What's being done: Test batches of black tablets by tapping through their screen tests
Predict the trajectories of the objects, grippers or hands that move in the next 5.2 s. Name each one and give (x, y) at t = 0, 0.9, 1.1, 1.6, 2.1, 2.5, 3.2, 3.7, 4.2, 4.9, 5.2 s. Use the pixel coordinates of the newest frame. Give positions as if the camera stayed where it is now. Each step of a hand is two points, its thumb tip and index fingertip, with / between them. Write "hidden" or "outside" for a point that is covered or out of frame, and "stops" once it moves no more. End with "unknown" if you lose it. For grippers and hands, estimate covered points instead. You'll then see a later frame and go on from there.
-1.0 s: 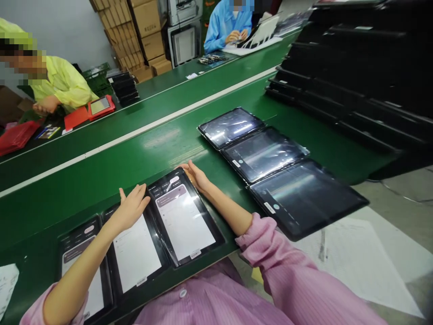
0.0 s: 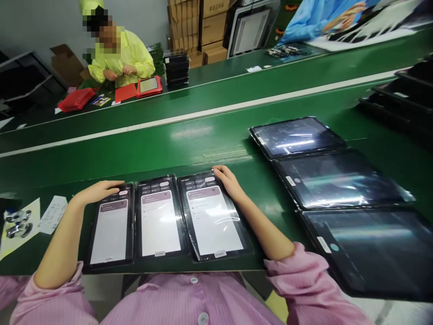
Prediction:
left hand: (123, 189)/(126, 183) (111, 240)/(122, 229) (116, 218)/(117, 201) (120, 234)/(123, 220) (121, 219)/(125, 205) (134, 195)/(138, 184) (134, 196)/(134, 183) (134, 197)/(134, 179) (134, 199)/(136, 179) (133, 192)/(135, 182) (158, 187)/(161, 172)
right hand: (214, 170)/(212, 170) (176, 255)/(171, 223) (174, 221)/(173, 198) (197, 223)/(195, 201) (173, 226)/(171, 207) (207, 216)/(206, 202) (225, 186)/(226, 183) (226, 189)/(229, 190) (226, 190)/(229, 191) (226, 188)/(226, 185) (225, 187)/(225, 184)

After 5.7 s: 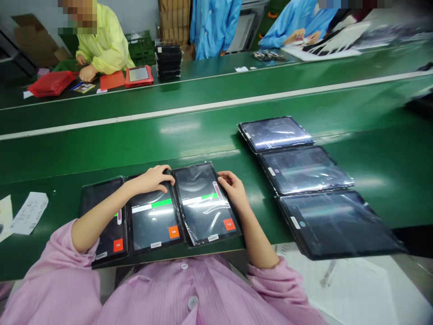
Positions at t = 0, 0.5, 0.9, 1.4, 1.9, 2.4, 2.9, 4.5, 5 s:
left hand: (166, 191)/(171, 186) (169, 191)/(172, 183) (85, 217)/(85, 202) (77, 255)/(75, 247) (114, 256)/(101, 239) (141, 250)/(131, 232) (140, 252)/(133, 235) (128, 184)/(129, 178) (127, 185)/(129, 177)
right hand: (217, 178)/(217, 176) (217, 178)/(217, 176) (219, 178)/(218, 176) (188, 254)/(187, 233) (190, 241)/(187, 232) (186, 245)/(189, 235) (193, 243)/(195, 233) unknown

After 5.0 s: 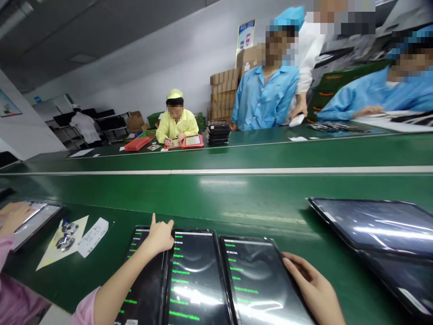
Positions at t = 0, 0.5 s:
right hand: (283, 258)/(280, 256) (284, 260)/(289, 255)

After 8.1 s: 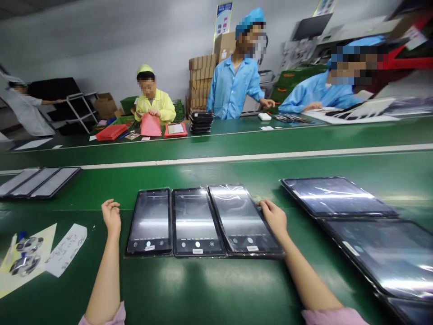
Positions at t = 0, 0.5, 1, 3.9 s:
tray of three black tablets: (195, 221) (195, 221) (195, 221) outside
left hand: (116, 206)/(112, 202) (106, 202)/(115, 213) (115, 201)/(117, 209) (310, 219)/(306, 205)

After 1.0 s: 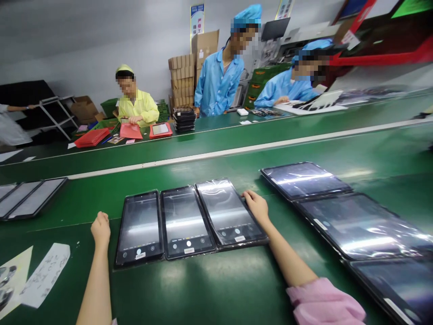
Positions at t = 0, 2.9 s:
tray of three black tablets: (185, 222) (379, 227)
left hand: (101, 211)/(104, 220) (286, 203)/(283, 190)

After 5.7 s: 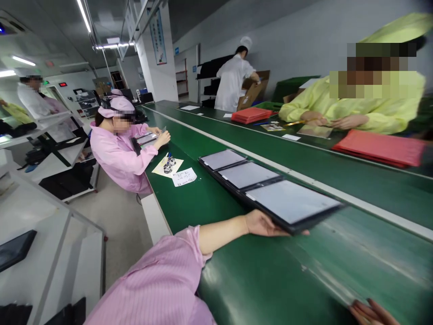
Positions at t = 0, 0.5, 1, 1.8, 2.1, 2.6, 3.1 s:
tray of three black tablets: (249, 175) (311, 283) outside outside stops
left hand: (275, 227)/(302, 228) outside (209, 214)/(207, 211) (272, 307)/(269, 287) (246, 263)/(244, 238) (220, 240)/(219, 216) outside/(273, 307)

